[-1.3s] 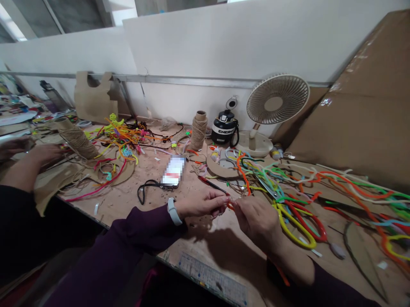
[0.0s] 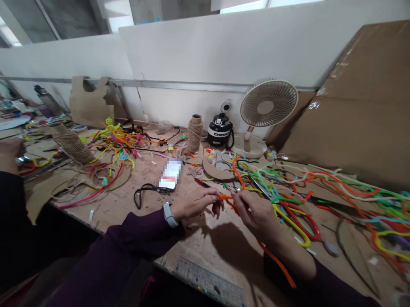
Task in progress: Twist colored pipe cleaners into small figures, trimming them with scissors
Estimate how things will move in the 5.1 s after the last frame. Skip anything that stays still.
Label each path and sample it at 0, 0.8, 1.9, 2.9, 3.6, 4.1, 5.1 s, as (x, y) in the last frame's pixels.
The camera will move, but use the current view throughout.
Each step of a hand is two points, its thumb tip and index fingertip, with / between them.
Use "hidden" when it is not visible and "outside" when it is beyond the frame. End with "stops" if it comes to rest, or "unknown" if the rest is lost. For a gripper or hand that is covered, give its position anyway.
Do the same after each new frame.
orange pipe cleaner figure: (227, 200) (226, 202) (225, 216) (229, 216) (229, 211) (226, 198) (223, 194)
left hand: (222, 196)/(221, 206) (223, 193)/(220, 203) (225, 210)/(219, 216) (231, 221)/(222, 225) (228, 212)/(229, 218) (226, 197)/(226, 205) (222, 188)/(218, 200)
right hand: (233, 197)/(235, 206) (229, 198)/(230, 204) (231, 211)/(227, 214) (234, 211)/(231, 216) (236, 204)/(235, 210) (232, 204)/(229, 207) (231, 201)/(224, 199)

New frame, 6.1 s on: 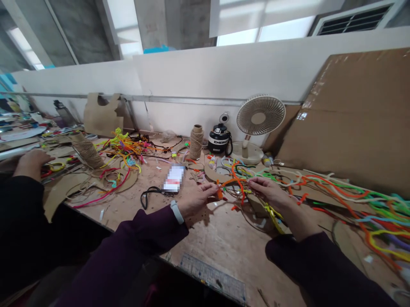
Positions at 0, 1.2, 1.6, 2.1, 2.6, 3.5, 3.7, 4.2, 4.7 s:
orange pipe cleaner figure: (224, 187) (219, 188) (221, 196) (221, 189) (228, 199) (225, 198) (225, 197) (225, 199) (221, 191)
left hand: (219, 186)/(217, 191) (220, 187)/(216, 191) (224, 197)/(218, 201) (221, 188)/(219, 192) (228, 200)/(223, 204) (230, 203)/(228, 209) (227, 198)/(223, 206) (224, 196)/(220, 204) (221, 190)/(215, 199)

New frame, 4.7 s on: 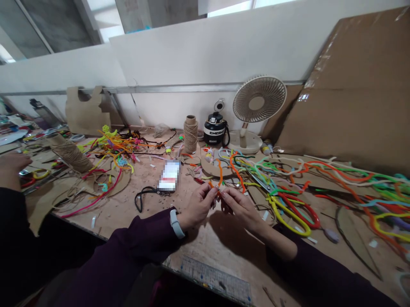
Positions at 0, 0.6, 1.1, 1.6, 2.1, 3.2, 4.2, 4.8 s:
left hand: (219, 188)/(214, 197) (217, 187)/(216, 198) (218, 189)/(215, 190) (219, 189)/(214, 188) (220, 192)/(218, 191) (220, 191)/(215, 190) (219, 188)/(213, 185) (217, 186)/(216, 188)
right hand: (220, 193)/(221, 203) (221, 192)/(224, 202) (224, 190)/(227, 200) (225, 191)/(228, 201) (226, 189)/(230, 200) (223, 189)/(226, 199) (224, 190)/(220, 191) (226, 189)/(221, 187)

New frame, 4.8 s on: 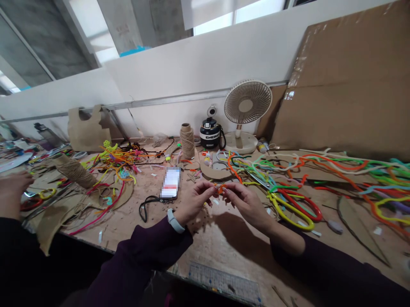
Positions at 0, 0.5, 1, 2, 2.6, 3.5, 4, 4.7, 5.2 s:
orange pipe cleaner figure: (220, 190) (222, 192) (219, 196) (224, 193) (222, 200) (221, 189) (219, 189) (217, 188) (216, 186)
left hand: (216, 188)/(215, 190) (217, 189)/(219, 189) (216, 191)/(219, 190) (222, 195)/(223, 196) (223, 206)/(230, 207) (218, 192)/(220, 188) (217, 192)/(222, 188) (217, 195)/(220, 192) (218, 197)/(222, 195)
right hand: (224, 190)/(220, 189) (226, 191)/(222, 190) (223, 195)/(217, 191) (226, 191)/(225, 191) (224, 201)/(228, 211) (225, 190)/(222, 190) (225, 190)/(221, 187) (224, 195)/(217, 189) (223, 198)/(215, 192)

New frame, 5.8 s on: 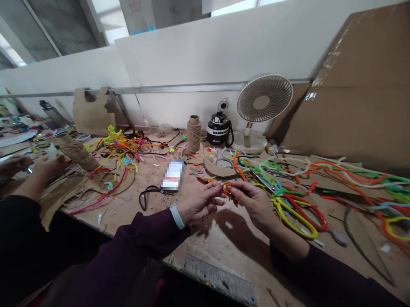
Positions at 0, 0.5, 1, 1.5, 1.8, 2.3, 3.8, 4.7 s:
left hand: (222, 185)/(221, 187) (225, 187)/(225, 190) (225, 189)/(225, 193) stops

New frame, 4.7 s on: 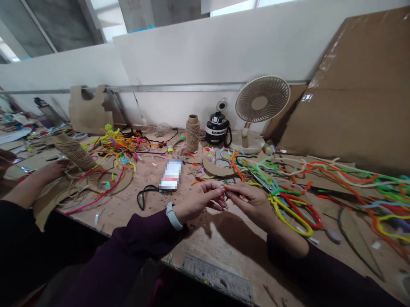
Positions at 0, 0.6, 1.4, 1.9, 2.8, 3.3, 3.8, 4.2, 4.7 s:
left hand: (225, 190)/(222, 194) (225, 190)/(222, 194) (225, 190)/(222, 195) (223, 185)/(218, 190) (219, 185)/(218, 188) (223, 187)/(221, 192) stops

